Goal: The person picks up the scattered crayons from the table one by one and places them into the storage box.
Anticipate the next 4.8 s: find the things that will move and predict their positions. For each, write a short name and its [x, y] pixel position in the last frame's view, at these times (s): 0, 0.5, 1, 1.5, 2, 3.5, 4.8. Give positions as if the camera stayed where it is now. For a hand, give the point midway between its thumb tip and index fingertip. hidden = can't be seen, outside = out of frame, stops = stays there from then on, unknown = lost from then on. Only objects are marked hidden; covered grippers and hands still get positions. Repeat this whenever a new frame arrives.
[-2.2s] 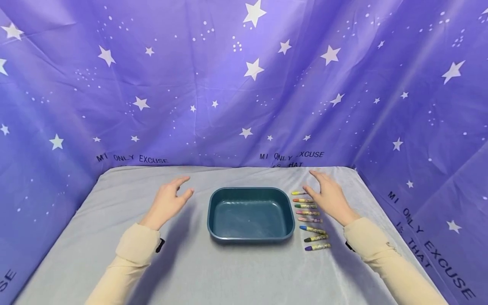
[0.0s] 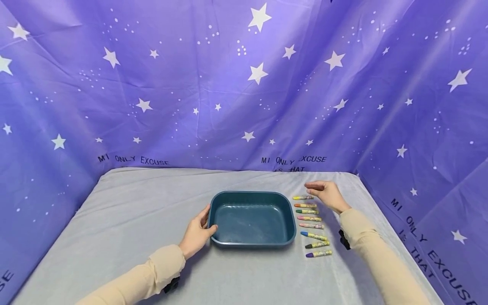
yellow crayon: [303, 197] [303, 197] [302, 197] [304, 195] [294, 190] [255, 202] [255, 207]
right hand: [310, 189] [307, 195] [307, 198] [308, 195] [298, 191] [258, 203] [277, 189]

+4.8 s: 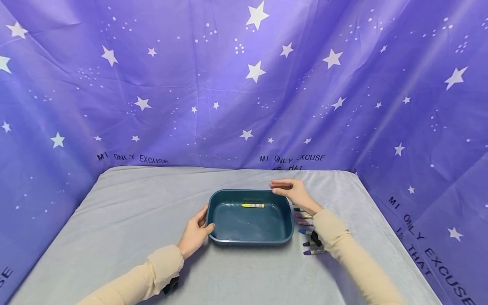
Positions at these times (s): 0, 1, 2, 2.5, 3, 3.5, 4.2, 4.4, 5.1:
orange crayon: [303, 203] [303, 203] [302, 203] [303, 199] [299, 193] [284, 193] [259, 199] [253, 201] [253, 210]
right hand: [275, 187] [311, 197] [308, 203] [309, 199] [304, 193] [290, 193] [265, 199] [259, 203] [257, 204]

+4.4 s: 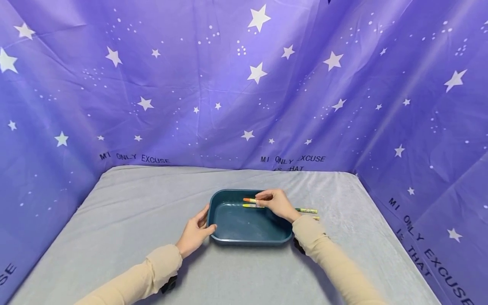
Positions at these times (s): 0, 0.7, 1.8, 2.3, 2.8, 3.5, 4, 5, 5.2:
green crayon: [307, 210] [307, 210] [307, 210] [307, 210] [307, 210] [305, 209] [306, 205] [273, 194] [262, 198]
right hand: [259, 203] [257, 204] [267, 193] [295, 193] [311, 200] [310, 209] [312, 207] [278, 195] [268, 199]

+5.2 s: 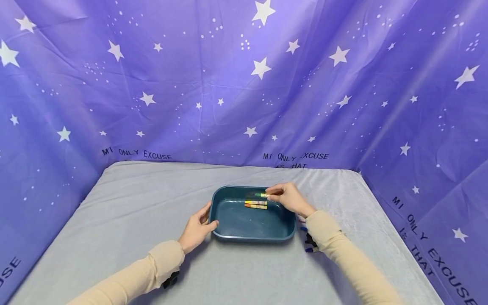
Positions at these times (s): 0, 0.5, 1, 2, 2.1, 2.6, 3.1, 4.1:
green crayon: [265, 196] [255, 207] stops
pink crayon: [310, 214] [310, 214] [310, 214] [310, 214] [310, 214] [310, 214] [310, 214] [305, 201]
right hand: [270, 197] [259, 207] [260, 203] [295, 192] [299, 193] [314, 204] [316, 213] [309, 201]

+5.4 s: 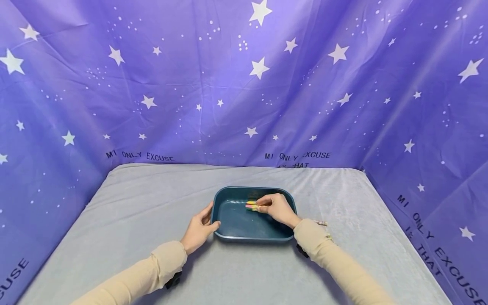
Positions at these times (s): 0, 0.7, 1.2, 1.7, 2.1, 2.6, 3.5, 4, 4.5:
pink crayon: [257, 208] [258, 226] hidden hidden hidden hidden hidden hidden hidden
pale peach crayon: [320, 223] [320, 223] [320, 223] [320, 223] [320, 223] [313, 220] [312, 212] [299, 198] [272, 198]
right hand: [260, 208] [260, 207] [269, 202] [310, 198] [320, 210] [319, 222] [317, 213] [304, 199] [278, 198]

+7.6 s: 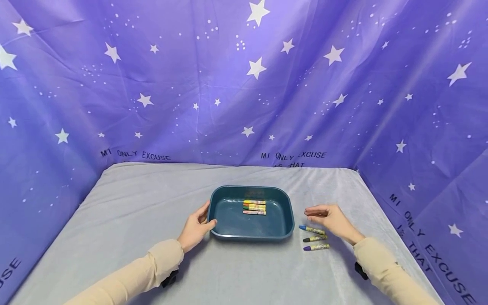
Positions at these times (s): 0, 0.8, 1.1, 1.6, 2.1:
blue crayon: [312, 230] [311, 229] [311, 228] [313, 217] [299, 198]
right hand: [311, 216] [315, 229] [315, 229] [317, 219] [304, 199]

